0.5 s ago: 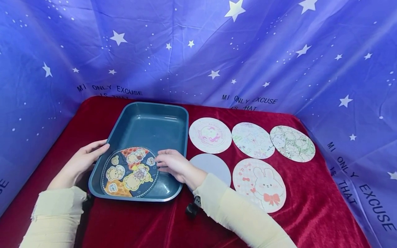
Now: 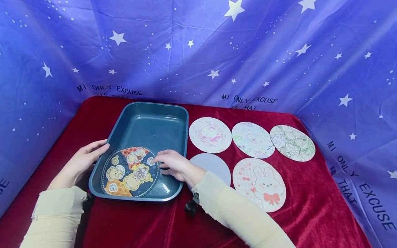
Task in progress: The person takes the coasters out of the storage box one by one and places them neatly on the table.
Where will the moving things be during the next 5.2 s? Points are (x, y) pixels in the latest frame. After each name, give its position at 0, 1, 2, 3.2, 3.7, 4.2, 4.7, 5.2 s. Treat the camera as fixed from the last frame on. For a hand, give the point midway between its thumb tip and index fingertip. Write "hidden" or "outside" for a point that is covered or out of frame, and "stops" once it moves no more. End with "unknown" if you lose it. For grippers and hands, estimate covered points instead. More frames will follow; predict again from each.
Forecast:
dark blue cartoon bear coaster: (130, 172) (129, 172) (130, 170) (141, 160) (156, 153) (167, 151) (174, 151) (180, 150)
right hand: (158, 159) (154, 162) (153, 159) (161, 150) (178, 144) (192, 144) (201, 145) (211, 146)

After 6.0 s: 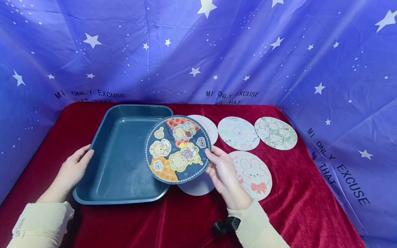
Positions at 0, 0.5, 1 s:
dark blue cartoon bear coaster: (178, 149) (195, 144) (209, 143)
right hand: (210, 147) (225, 146) (239, 147)

